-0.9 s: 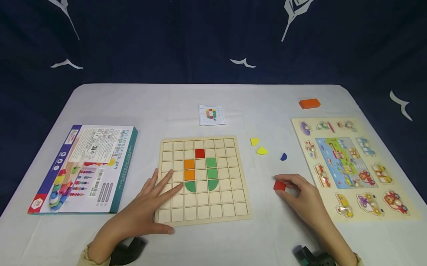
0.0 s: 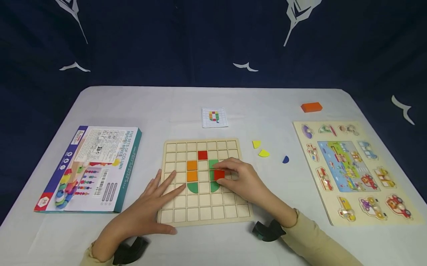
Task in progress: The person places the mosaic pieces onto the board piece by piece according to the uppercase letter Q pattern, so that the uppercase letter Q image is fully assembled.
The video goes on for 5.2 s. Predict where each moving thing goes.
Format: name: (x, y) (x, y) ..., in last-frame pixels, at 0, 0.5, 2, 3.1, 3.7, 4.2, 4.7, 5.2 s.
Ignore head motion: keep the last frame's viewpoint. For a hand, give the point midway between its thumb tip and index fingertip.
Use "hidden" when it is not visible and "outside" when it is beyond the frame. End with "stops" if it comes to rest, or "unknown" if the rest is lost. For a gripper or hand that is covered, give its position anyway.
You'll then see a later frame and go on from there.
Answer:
red square mosaic piece: (220, 175) (205, 184) stops
yellow quarter-circle mosaic piece: (257, 144) (257, 144) (257, 144) (257, 144) (252, 145) (233, 141) (209, 145) (192, 150)
right hand: (220, 176) (204, 186) (246, 137) (261, 144) (259, 144) (241, 143) (213, 145) (199, 147)

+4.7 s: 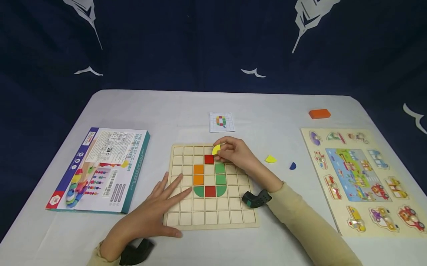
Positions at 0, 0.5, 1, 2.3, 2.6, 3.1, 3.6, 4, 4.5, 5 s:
yellow quarter-circle mosaic piece: (216, 149) (199, 153) (198, 159) stops
yellow quarter-circle mosaic piece: (271, 159) (271, 159) (271, 159) (271, 159) (270, 158) (270, 158) (267, 160) (267, 155) (258, 139) (234, 145)
right hand: (220, 149) (205, 151) (205, 155) (271, 147) (278, 156) (274, 160) (271, 160) (274, 153) (263, 138) (237, 143)

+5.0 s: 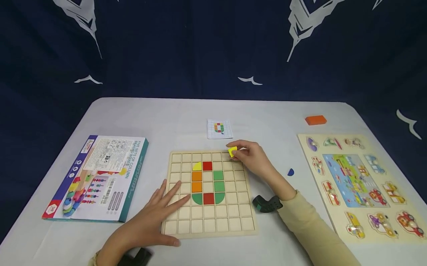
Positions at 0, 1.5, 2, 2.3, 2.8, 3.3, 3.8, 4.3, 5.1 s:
yellow quarter-circle mosaic piece: (232, 151) (217, 165) stops
blue semicircle mosaic piece: (291, 172) (291, 172) (291, 172) (291, 172) (291, 172) (286, 173) (283, 172) (277, 171) (234, 191)
right hand: (235, 149) (222, 164) (227, 160) (261, 156) (295, 167) (289, 172) (285, 173) (285, 173) (242, 193)

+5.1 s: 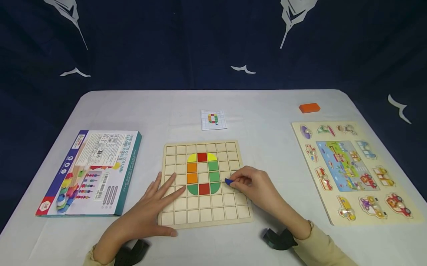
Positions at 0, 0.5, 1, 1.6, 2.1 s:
blue semicircle mosaic piece: (229, 182) (216, 197) stops
right hand: (236, 184) (225, 199) (222, 202) stops

